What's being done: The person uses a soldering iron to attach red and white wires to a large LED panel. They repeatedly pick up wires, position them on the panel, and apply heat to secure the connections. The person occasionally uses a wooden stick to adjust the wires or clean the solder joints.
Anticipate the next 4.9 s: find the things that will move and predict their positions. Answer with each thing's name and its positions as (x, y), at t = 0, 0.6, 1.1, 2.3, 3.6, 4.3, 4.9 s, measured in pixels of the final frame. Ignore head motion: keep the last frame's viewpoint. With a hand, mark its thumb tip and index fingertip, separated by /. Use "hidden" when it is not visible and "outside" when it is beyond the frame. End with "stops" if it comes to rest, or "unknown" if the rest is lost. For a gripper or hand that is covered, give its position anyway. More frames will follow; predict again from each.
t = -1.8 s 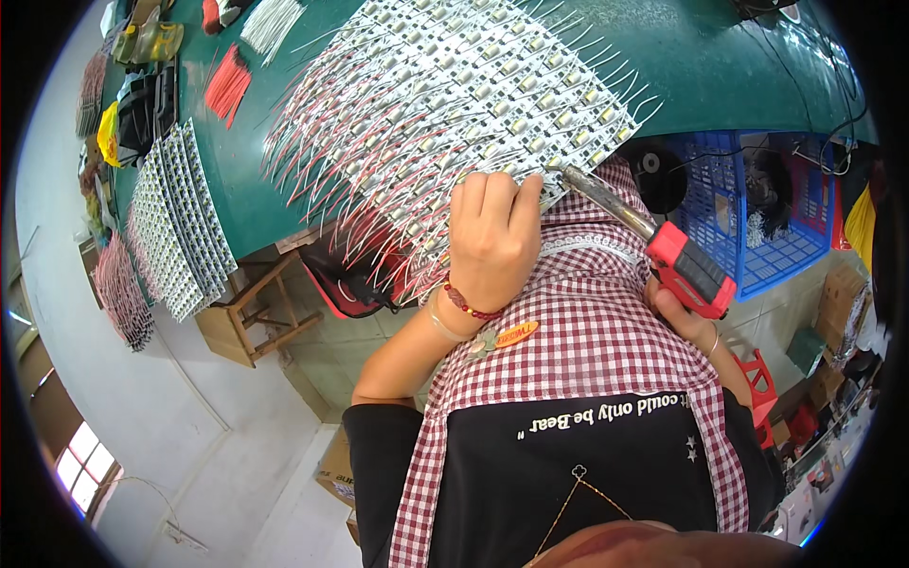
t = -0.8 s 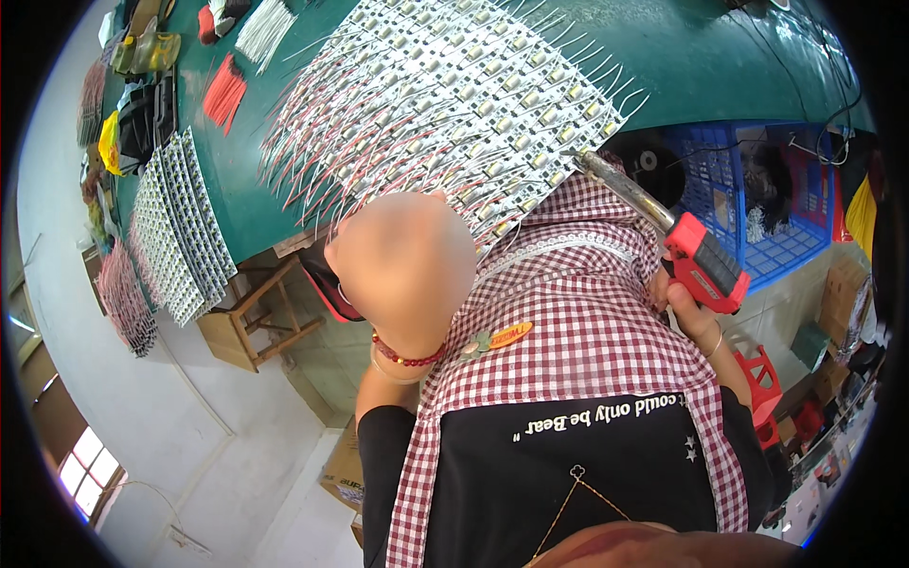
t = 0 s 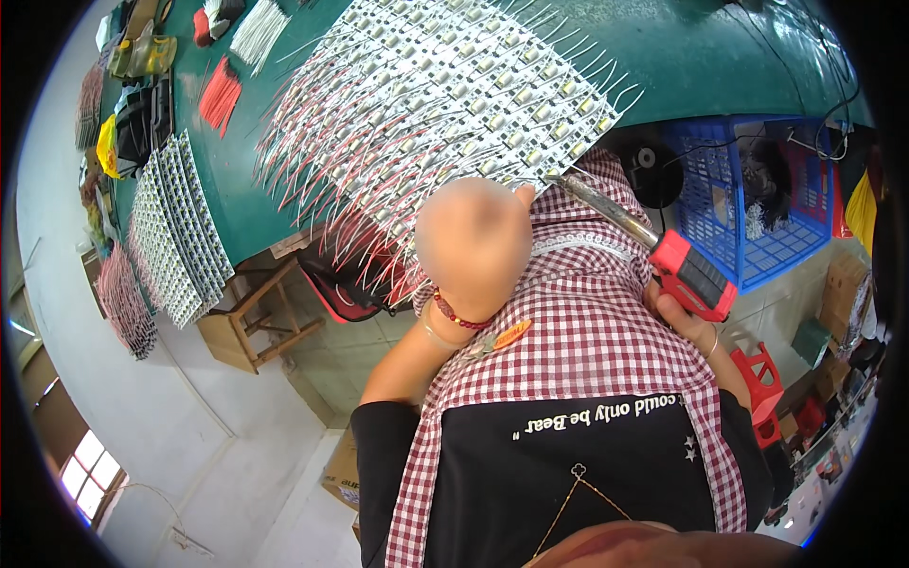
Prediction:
red soldering gun: (676, 260) (672, 259) (673, 261) (666, 260) (667, 259) (685, 250) (746, 74)
left hand: (503, 209)/(529, 186) (506, 206)/(528, 186) (507, 210)/(527, 190) (519, 209)/(532, 190) (517, 213)/(531, 192) (517, 215)/(532, 191) (425, 231)/(442, 201)
right hand: (649, 305)/(651, 299) (646, 307)/(647, 298) (649, 308)/(649, 297) (645, 304)/(646, 292) (645, 302)/(647, 292) (662, 294)/(653, 273) (749, 113)/(695, 74)

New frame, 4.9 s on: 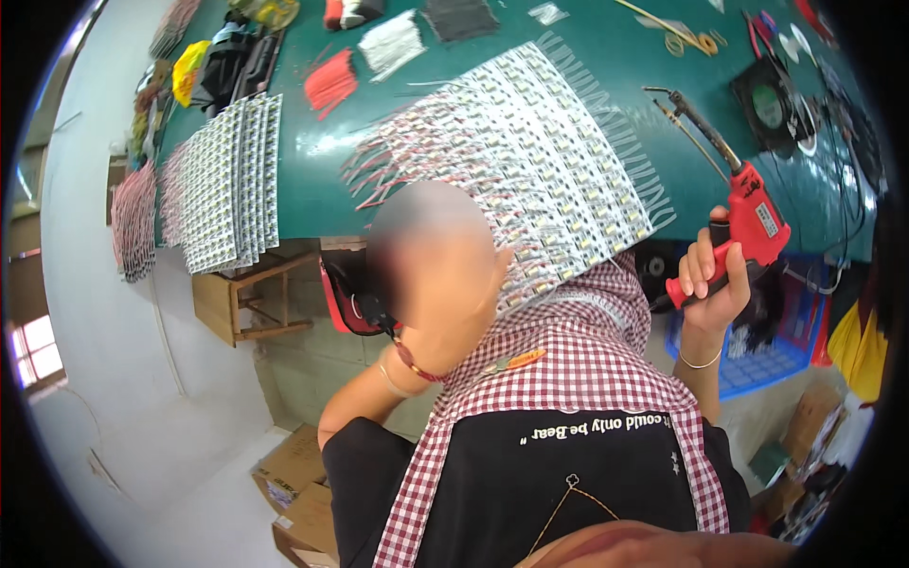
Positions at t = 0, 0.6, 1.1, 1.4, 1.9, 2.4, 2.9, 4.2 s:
red soldering gun: (750, 213) (754, 163) (755, 120) (763, 129) (763, 106) (730, 58) (561, 49) (571, 60)
small bunch of red wires: hidden hidden hidden (341, 99) (317, 106) (332, 94) (494, 116) (526, 132)
left hand: (486, 272)/(509, 253) (344, 106)/(338, 101) (345, 107)/(339, 97) (335, 112)/(340, 97) (315, 103)/(328, 100) (335, 98)/(348, 93) (483, 125)/(497, 129) (521, 140)/(528, 148)
right hand: (743, 242)/(713, 207) (746, 195)/(722, 166) (747, 160)/(716, 131) (750, 168)/(722, 137) (755, 146)/(724, 116) (722, 114)/(687, 80) (522, 125)/(537, 114) (537, 130)/(551, 101)

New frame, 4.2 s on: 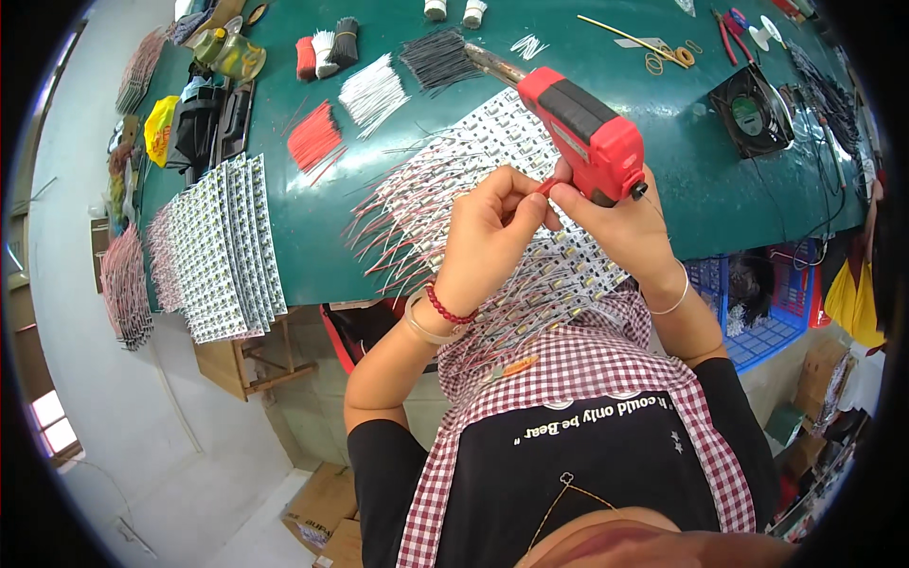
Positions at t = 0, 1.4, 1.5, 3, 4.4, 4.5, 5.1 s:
red soldering gun: (578, 128) (584, 149) (583, 149) (600, 166) (611, 166) (616, 169) (617, 191)
small bunch of red wires: (543, 190) (460, 143) (459, 143) (473, 156) (474, 154) (474, 154) (485, 169)
left hand: (538, 195)/(543, 200) (454, 151)/(454, 142) (455, 151)/(454, 142) (457, 163)/(469, 152) (463, 162)/(467, 155) (462, 162)/(468, 153) (472, 178)/(478, 166)
right hand: (554, 192)/(562, 164) (570, 187)/(576, 183) (568, 187)/(575, 184) (584, 205)/(589, 203) (592, 210)/(590, 193) (598, 210)/(593, 192) (601, 232)/(601, 226)

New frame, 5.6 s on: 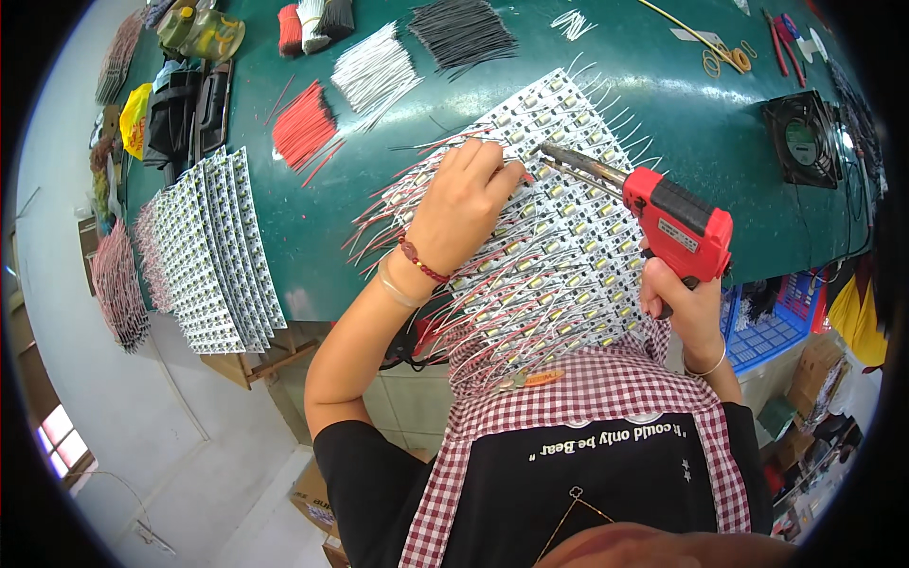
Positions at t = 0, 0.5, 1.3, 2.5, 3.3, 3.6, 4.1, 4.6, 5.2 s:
red soldering gun: (669, 217) (675, 217) (659, 216) (656, 219) (668, 244) (662, 246) (680, 253) (675, 273) (667, 279)
small bunch of red wires: (524, 176) (516, 174) (519, 172) (517, 174) (530, 194) (530, 194) (529, 192) (544, 208) (544, 209)
left hand: (501, 185)/(519, 170) (492, 183)/(513, 168) (498, 185)/(515, 166) (491, 182)/(512, 165) (510, 208)/(522, 188) (508, 204)/(524, 186) (506, 199)/(525, 184) (524, 220)/(533, 200) (526, 217)/(539, 201)
right hand: (644, 264)/(649, 258) (650, 262)/(654, 260) (636, 264)/(641, 246) (632, 269)/(639, 247) (647, 287)/(648, 271) (638, 290)/(644, 270) (653, 298)/(649, 293) (655, 310)/(647, 305) (643, 317)/(640, 317)

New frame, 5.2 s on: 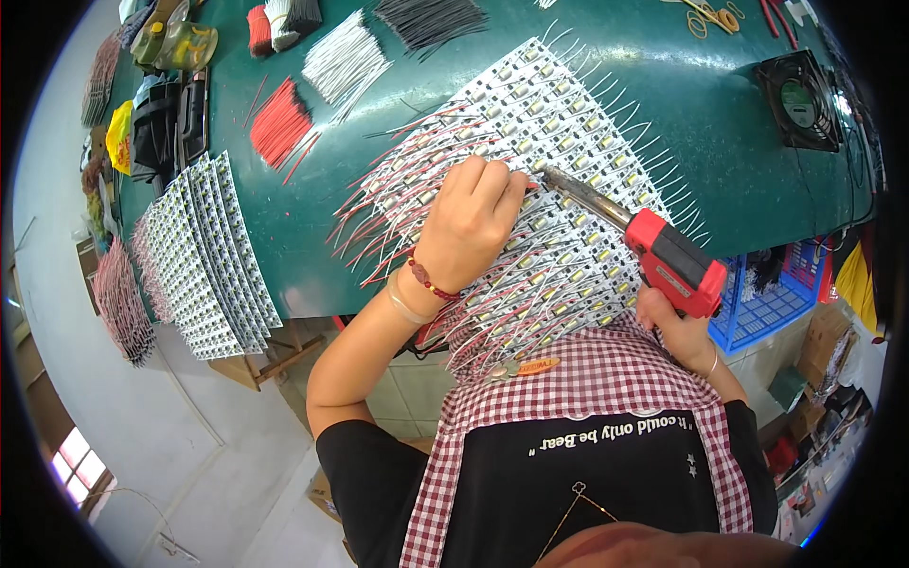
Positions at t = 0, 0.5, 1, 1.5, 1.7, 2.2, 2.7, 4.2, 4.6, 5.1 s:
red soldering gun: (665, 254) (674, 255) (673, 270) (673, 273) (673, 274) (663, 271) (673, 272) (669, 264) (660, 271) (653, 273)
small bunch of red wires: (528, 186) (525, 185) (542, 204) (543, 202) (544, 201) (542, 204) (545, 206) (610, 302) stops
left hand: (510, 196)/(522, 179) (506, 196)/(521, 177) (519, 214)/(535, 196) (526, 212)/(536, 195) (527, 211)/(538, 196) (518, 216)/(537, 198) (521, 214)/(537, 198) (604, 306)/(609, 296) (604, 306)/(604, 300) (605, 309)/(602, 301)
right hand: (641, 294)/(639, 294) (649, 296)/(645, 269) (648, 311)/(643, 300) (648, 313)/(642, 285) (648, 313)/(643, 292) (646, 306)/(642, 318) (652, 306)/(645, 323) (623, 308)/(628, 283) (623, 302)/(636, 263) (623, 303)/(639, 261)

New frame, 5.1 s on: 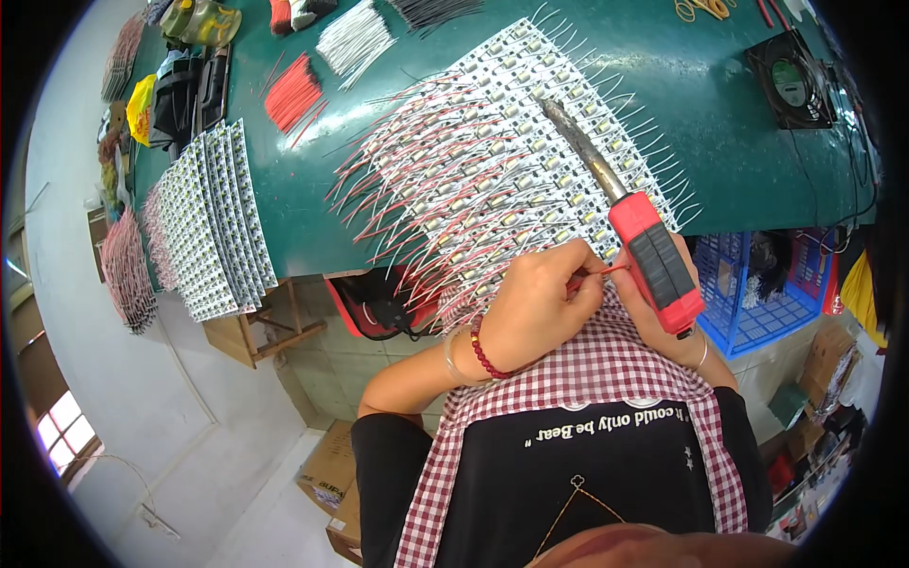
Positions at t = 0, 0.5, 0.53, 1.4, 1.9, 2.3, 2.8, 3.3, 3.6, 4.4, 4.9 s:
red soldering gun: (646, 244) (656, 233) (660, 230) (673, 257) (664, 262) (664, 260) (678, 258) (683, 262) (675, 273) (674, 278) (665, 284)
small bunch of red wires: (601, 273) (614, 264) (612, 263) (542, 181) (540, 180) (540, 180) (541, 179) (528, 169) (548, 194) stops
left hand: (596, 281)/(594, 273) (589, 271)/(602, 255) (588, 270)/(601, 254) (524, 195)/(539, 175) (523, 194)/(536, 173) (524, 195)/(537, 174) (526, 192)/(531, 179) (512, 186)/(527, 169) (533, 207)/(536, 196) stops
right hand: (616, 277)/(631, 231) (617, 268)/(631, 234) (617, 268)/(628, 237) (646, 296)/(646, 290) (641, 291)/(641, 282) (640, 293)/(641, 283) (649, 294)/(649, 268) (650, 297)/(651, 264) (648, 304)/(645, 305) stops

